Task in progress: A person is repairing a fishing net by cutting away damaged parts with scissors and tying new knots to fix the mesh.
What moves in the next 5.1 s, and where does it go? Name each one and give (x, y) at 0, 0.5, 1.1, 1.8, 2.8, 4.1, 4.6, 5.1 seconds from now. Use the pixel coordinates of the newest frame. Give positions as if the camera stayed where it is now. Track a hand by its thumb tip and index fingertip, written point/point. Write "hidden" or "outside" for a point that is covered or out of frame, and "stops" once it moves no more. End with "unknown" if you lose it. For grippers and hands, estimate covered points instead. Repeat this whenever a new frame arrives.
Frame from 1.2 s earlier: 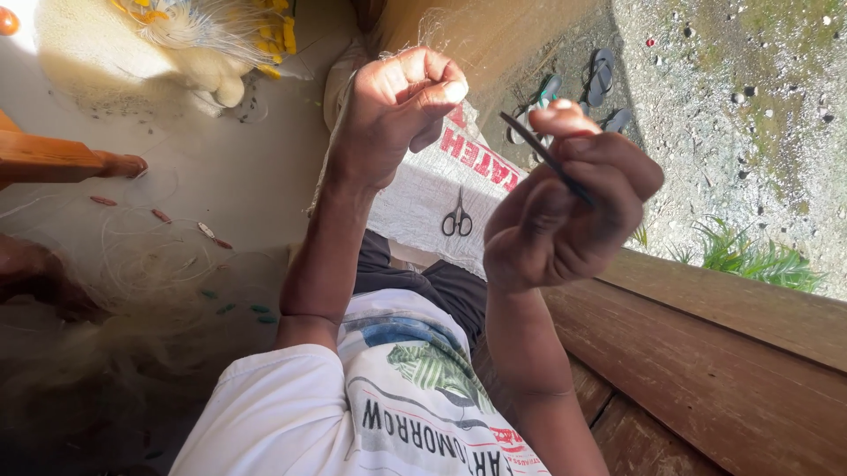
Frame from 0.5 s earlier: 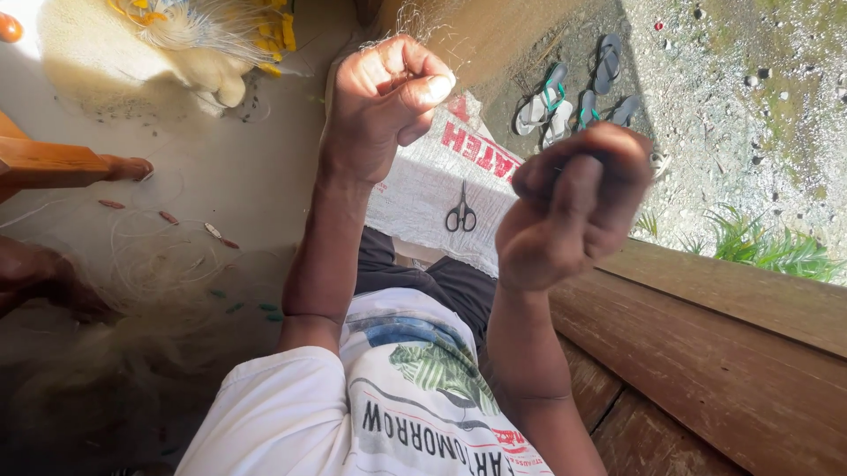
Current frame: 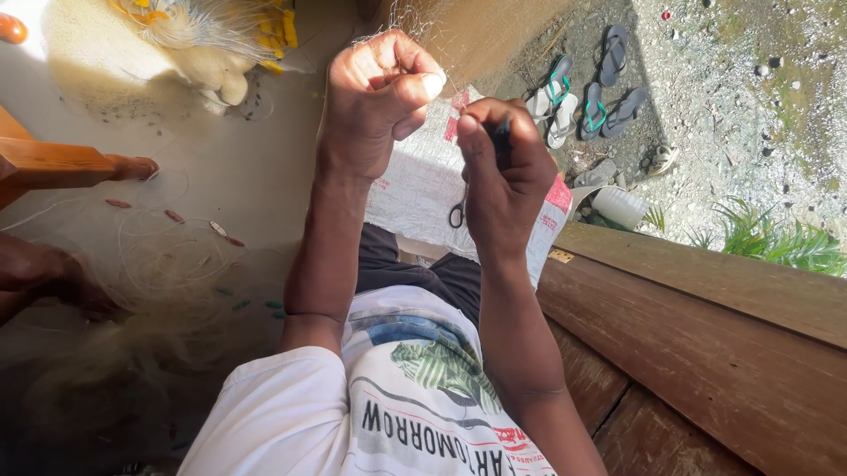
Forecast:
dark netting needle: (502, 134) (521, 142) (532, 142) (470, 196) (463, 193) hidden (474, 126) (477, 113)
clear nylon fishing net: (410, 26) (403, 26) (389, 28) (397, 49) (437, 71) (425, 29) (443, 48) (432, 60)
left hand: (427, 86)/(424, 83) (427, 84)/(423, 82) (423, 77)/(424, 74) (442, 111)/(445, 105) (475, 121)/(472, 109) (454, 73)/(459, 70) (469, 108)/(468, 92) (471, 121)/(465, 106)
right hand: (463, 123)/(462, 120) (489, 128)/(490, 127) (499, 131)/(500, 130) (447, 187)/(442, 186) (440, 177)/(439, 174) (534, 179)/(554, 120) (465, 141)/(469, 108) (471, 131)/(487, 121)

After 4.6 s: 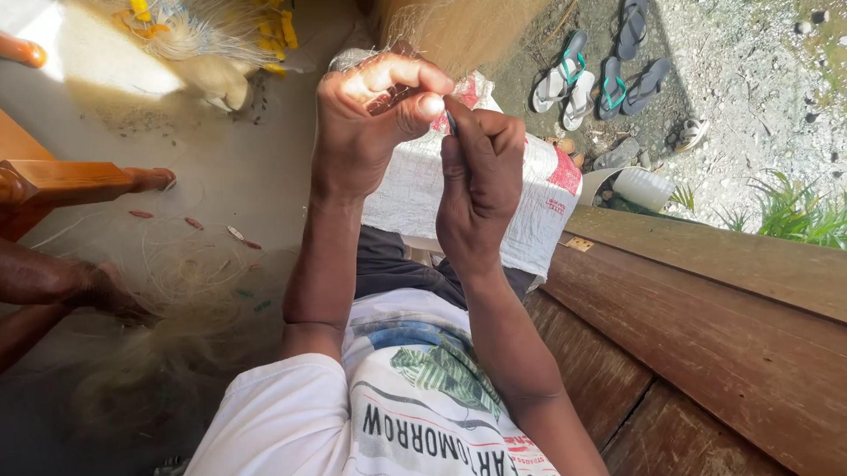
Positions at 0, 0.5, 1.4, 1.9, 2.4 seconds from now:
small black scissors: (449, 203) (449, 203) (470, 195) (489, 222) (477, 148)
dark netting needle: (451, 123) (452, 109) (435, 119) (434, 124) (427, 137)
left hand: (442, 106)/(442, 88) (446, 118)/(440, 103) (426, 109)/(426, 96) (429, 115)/(428, 98) (422, 125)/(418, 109)
right hand: (444, 138)/(444, 105) (446, 129)/(461, 118) (463, 207)/(474, 199) (485, 231)/(490, 199) (495, 176)/(455, 134)

